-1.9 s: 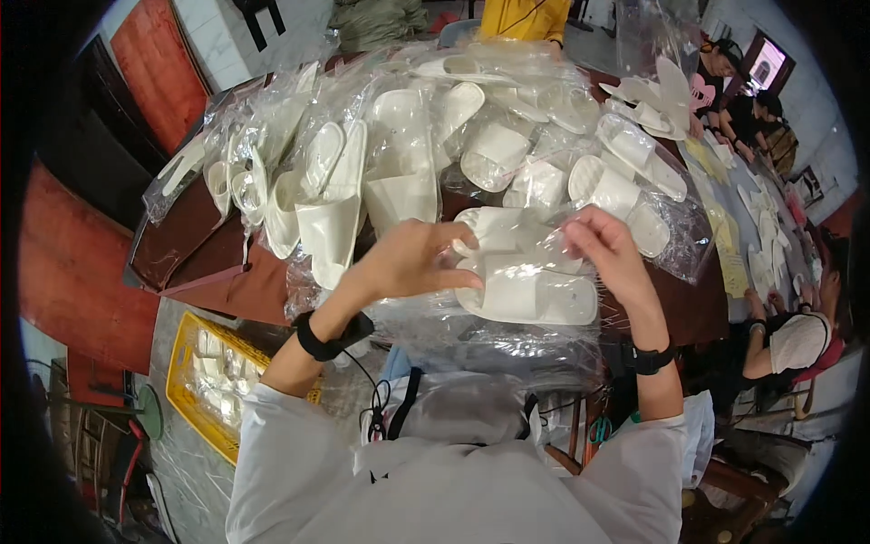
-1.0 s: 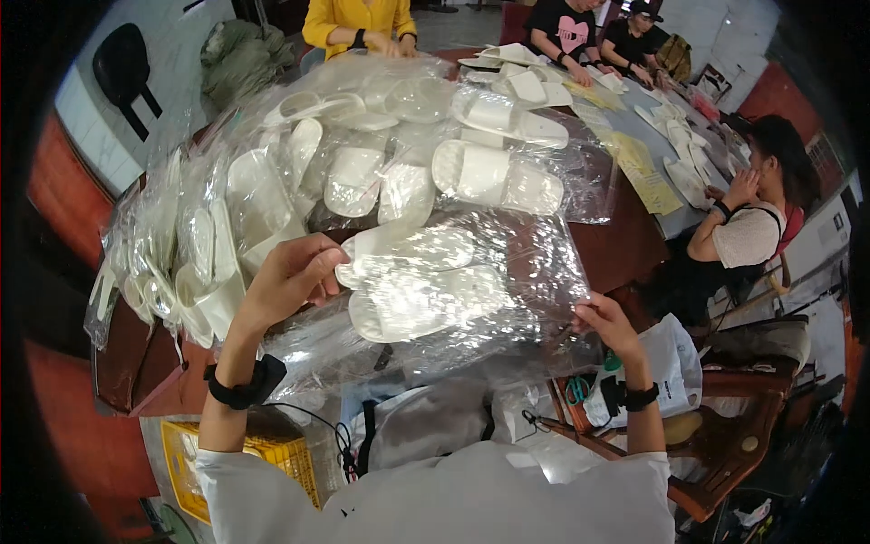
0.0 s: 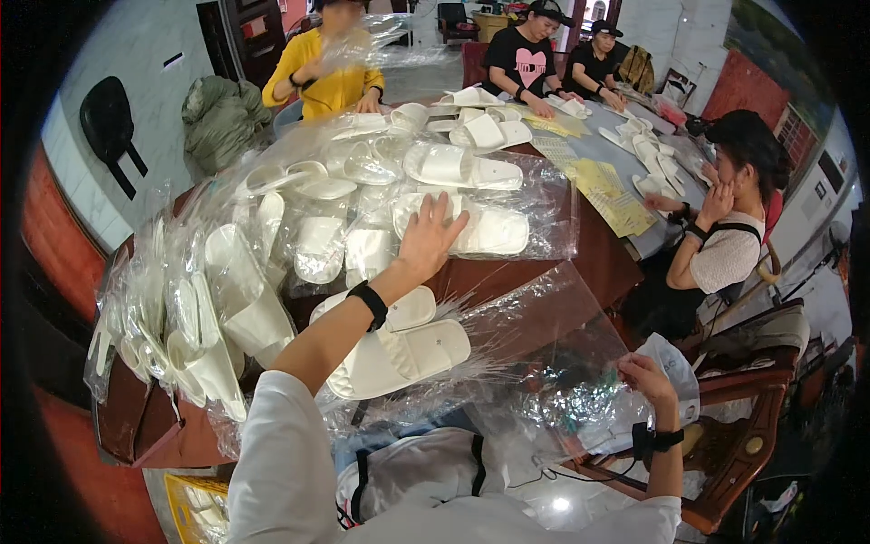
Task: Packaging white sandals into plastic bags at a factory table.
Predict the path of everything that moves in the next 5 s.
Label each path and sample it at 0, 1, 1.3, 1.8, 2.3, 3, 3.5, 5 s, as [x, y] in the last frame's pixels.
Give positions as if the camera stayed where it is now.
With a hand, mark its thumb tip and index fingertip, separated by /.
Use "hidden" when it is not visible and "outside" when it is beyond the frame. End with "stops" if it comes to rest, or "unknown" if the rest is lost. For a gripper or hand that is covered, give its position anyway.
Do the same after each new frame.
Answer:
white slide sandal: [400, 359] [400, 359] [400, 359] [400, 359] [400, 359] [400, 359] [400, 359] [365, 383]
clear plastic bag: [544, 351] [519, 338] [534, 335] [519, 317] [527, 320] [512, 305] [503, 315] [503, 315]
clear plastic bag: [492, 207] [471, 202] [477, 194] [463, 175] [474, 179] [461, 194] [471, 205] [471, 205]
white slide sandal: [465, 226] [445, 215] [452, 210] [443, 172] [450, 198] [441, 211] [442, 236] [442, 236]
left hand: [440, 248]/[464, 212] [454, 254]/[467, 246] [458, 238]/[473, 225] [438, 205]/[461, 185] [455, 229]/[469, 213] [437, 263]/[445, 241] [345, 373]/[327, 344] [306, 384]/[296, 362]
right hand: [622, 363]/[619, 369] [596, 324]/[595, 333] [619, 338]/[617, 344] [598, 307]/[595, 315] [607, 318]/[605, 326] [573, 282]/[574, 286] [526, 325]/[535, 297] [368, 367]/[362, 327]

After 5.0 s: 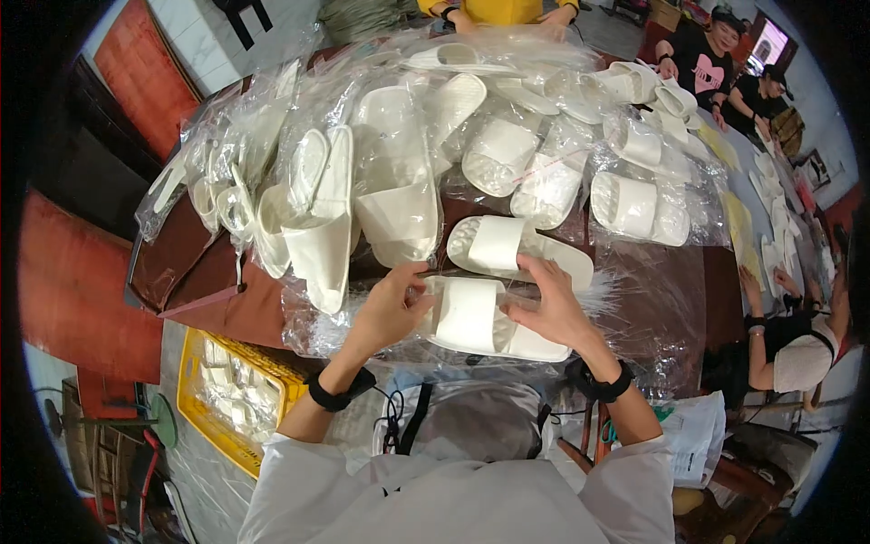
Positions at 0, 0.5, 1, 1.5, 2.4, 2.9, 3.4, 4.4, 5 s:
white slide sandal: [492, 320] [495, 318] [505, 321] [515, 321] [501, 314] [488, 309] [662, 306] [705, 281] [722, 297]
white slide sandal: [517, 249] [517, 249] [517, 249] [517, 249] [499, 255] [502, 247] [670, 248] [730, 272] [752, 289]
clear plastic bag: [655, 184] [655, 184] [655, 184] [655, 184] [655, 184] [655, 184] [655, 184] [655, 184] [663, 209]
white slide sandal: [639, 207] [639, 207] [639, 207] [639, 207] [639, 207] [639, 207] [639, 207] [639, 207] [658, 229]
white slide sandal: [644, 147] [644, 147] [644, 147] [644, 147] [644, 147] [644, 147] [644, 147] [644, 147] [667, 182]
thin white plastic tie: hidden [504, 285] [522, 293] [529, 295] [513, 289] hidden hidden hidden hidden
left hand: [429, 297]/[427, 268] [441, 299]/[441, 279] [471, 308]/[477, 283] [504, 306]/[508, 295] [458, 284]/[460, 262] [423, 298]/[422, 274] [517, 339]/[523, 308] [571, 384]/[600, 356] [623, 262]/[615, 238]
right hand: [508, 306]/[519, 261] [506, 293]/[512, 273] [547, 298]/[547, 291] [555, 296]/[553, 283] [530, 295]/[535, 272] [501, 284]/[508, 270] [684, 302]/[691, 287] [718, 281]/[723, 278] [613, 320]/[635, 296]

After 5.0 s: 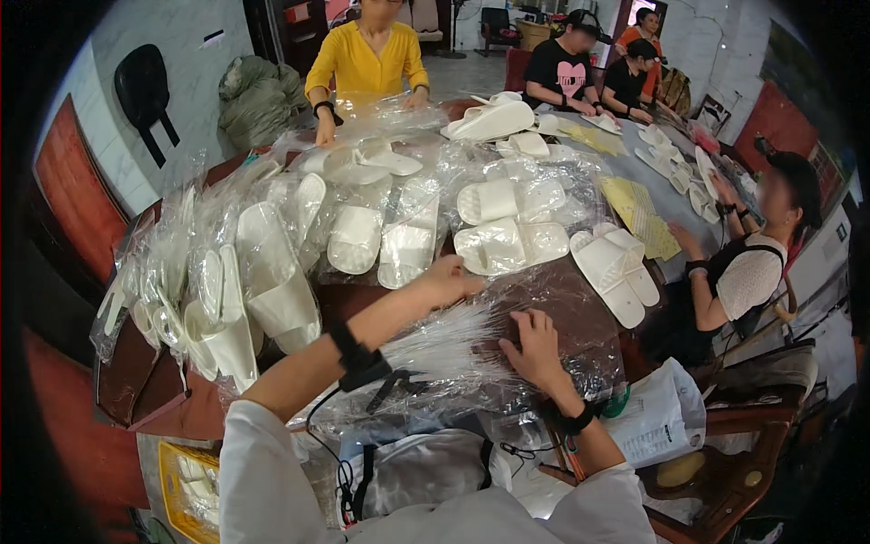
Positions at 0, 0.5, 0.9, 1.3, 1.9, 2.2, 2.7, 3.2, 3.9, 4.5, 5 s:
clear plastic bag: [519, 224] [520, 229] [494, 205] [390, 206] [259, 188] [170, 185] [317, 316] [398, 361] [396, 360] [423, 366] [423, 360]
white slide sandal: [510, 246] [511, 249] [488, 227] [379, 241] [394, 279] stops
white slide sandal: [508, 200] [504, 205] [495, 178] [411, 198] [315, 265] stops
left hand: [484, 288]/[477, 270] [463, 220]/[459, 227] [443, 172]/[443, 175] [358, 133]/[362, 138] [202, 100]/[221, 98] unknown
right hand: [505, 341]/[517, 313] [500, 344]/[513, 317] [498, 342]/[511, 314] [502, 339]/[512, 312] [460, 341]/[463, 311] [442, 342]/[442, 318] [503, 350]/[496, 334] [553, 357]/[543, 353] [515, 316]/[517, 322] [534, 406]/[544, 397] [514, 433]/[520, 428]

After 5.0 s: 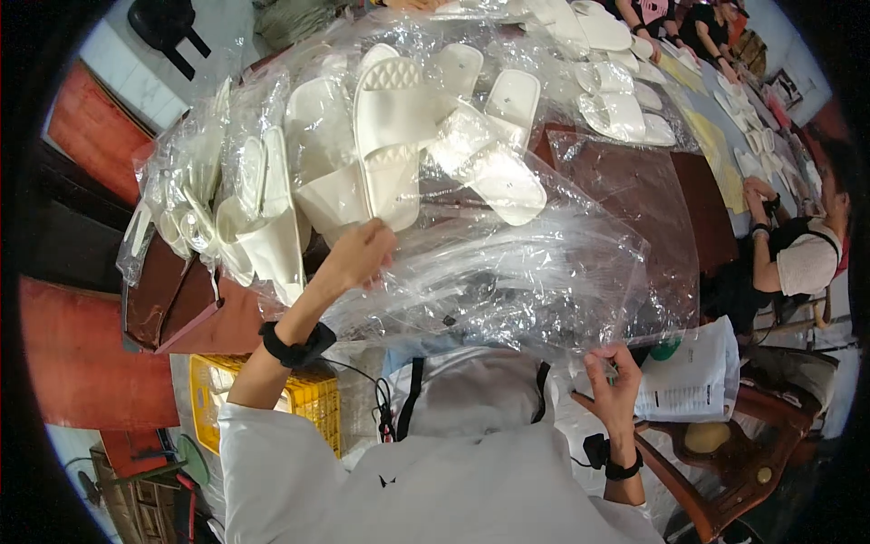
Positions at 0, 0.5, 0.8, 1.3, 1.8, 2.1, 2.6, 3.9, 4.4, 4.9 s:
clear plastic bag: [510, 265] [554, 264] [602, 254] [656, 239] [630, 239] [643, 228] [629, 228] stops
white slide sandal: [489, 166] [489, 166] [489, 166] [489, 166] [489, 166] [489, 166] [489, 166] [489, 166] [490, 186] [494, 179]
left hand: [388, 228]/[385, 246] [406, 194]/[417, 201] [500, 172]/[504, 177] [588, 215]/[593, 184] [513, 349]/[557, 290] [473, 366]/[516, 312] [429, 321]/[461, 279] [399, 333]/[411, 281] [374, 221]/[353, 191] [380, 201]/[362, 194]
right hand: [587, 362]/[593, 358] [620, 376]/[626, 377] [668, 277]/[671, 269] [627, 229]/[646, 201] [634, 205]/[648, 179] [608, 186]/[616, 154] [599, 196]/[606, 165] [579, 164]/[581, 148] [534, 208]/[538, 197] [539, 197]/[541, 192]

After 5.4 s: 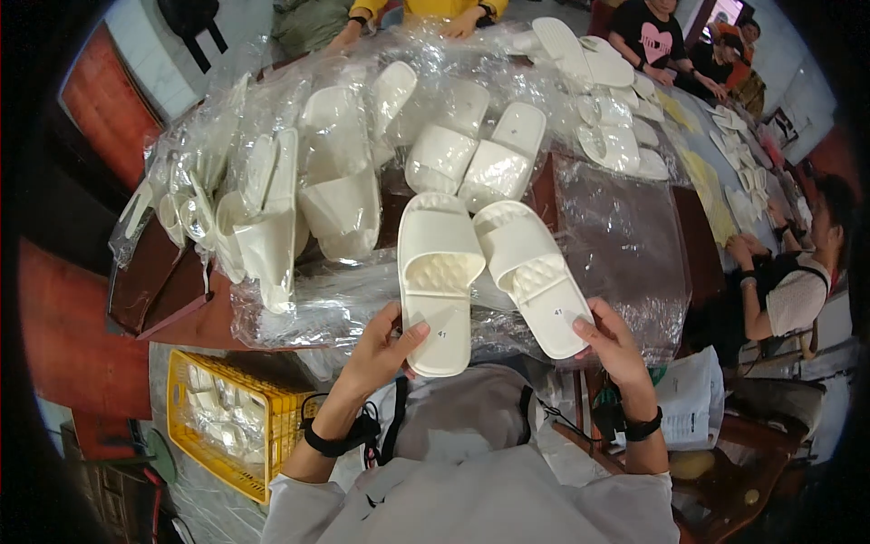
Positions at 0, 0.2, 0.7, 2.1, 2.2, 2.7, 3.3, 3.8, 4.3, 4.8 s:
white slide sandal: [533, 276] [531, 278] [526, 266] [514, 246] [515, 247] [531, 249] [558, 251] [704, 264] [707, 244] [707, 245]
white slide sandal: [438, 282] [435, 283] [436, 268] [435, 264] [435, 264] [440, 277] [466, 275] [660, 287] [673, 248] [682, 252]
left hand: [425, 323]/[424, 314] [422, 333]/[404, 314] [473, 329]/[476, 305] [494, 327]/[513, 309] [494, 328]/[514, 310] [427, 269]/[431, 237] [441, 296]/[437, 249] [570, 328]/[590, 291] [570, 333]/[587, 295] [527, 346]/[537, 291]
right hand: [577, 317]/[572, 312] [571, 325]/[573, 313] [523, 318]/[533, 309] [525, 320]/[533, 314] [523, 321]/[530, 316] [494, 302]/[514, 273] [506, 285]/[517, 271] [691, 276]/[695, 284] [687, 244]/[702, 232] [570, 261]/[588, 230]

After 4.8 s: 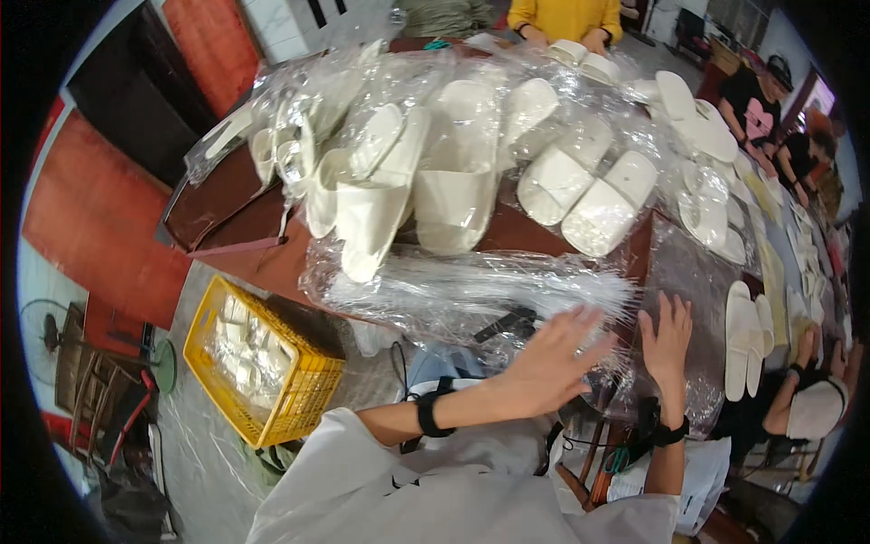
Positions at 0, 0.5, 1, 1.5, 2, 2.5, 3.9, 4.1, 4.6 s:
clear plastic bag: [367, 177] [367, 177] [367, 177] [367, 177] [371, 187] [445, 189] [547, 162] [557, 149] [424, 8]
white slide sandal: [381, 197] [381, 197] [381, 197] [381, 197] [386, 202] [453, 205] [486, 166] [491, 143] [492, 169]
white slide sandal: [347, 167] [347, 167] [347, 167] [347, 167] [346, 167] [401, 152] [604, 182] [604, 181] [579, 203]
left hand: [585, 385]/[612, 337] [483, 335]/[492, 292] [399, 266]/[385, 223] [304, 209]/[314, 207] [325, 217]/[325, 213] [353, 228]/[347, 189] [567, 47]/[581, 45] [588, 17]/[604, 20] outside
right hand: [642, 316]/[665, 292] [546, 324]/[570, 282] [555, 322]/[574, 284] [420, 314]/[430, 276] [365, 249]/[382, 228] [401, 286]/[432, 238] [575, 343]/[579, 329] [571, 339]/[577, 324] [569, 337]/[576, 323]

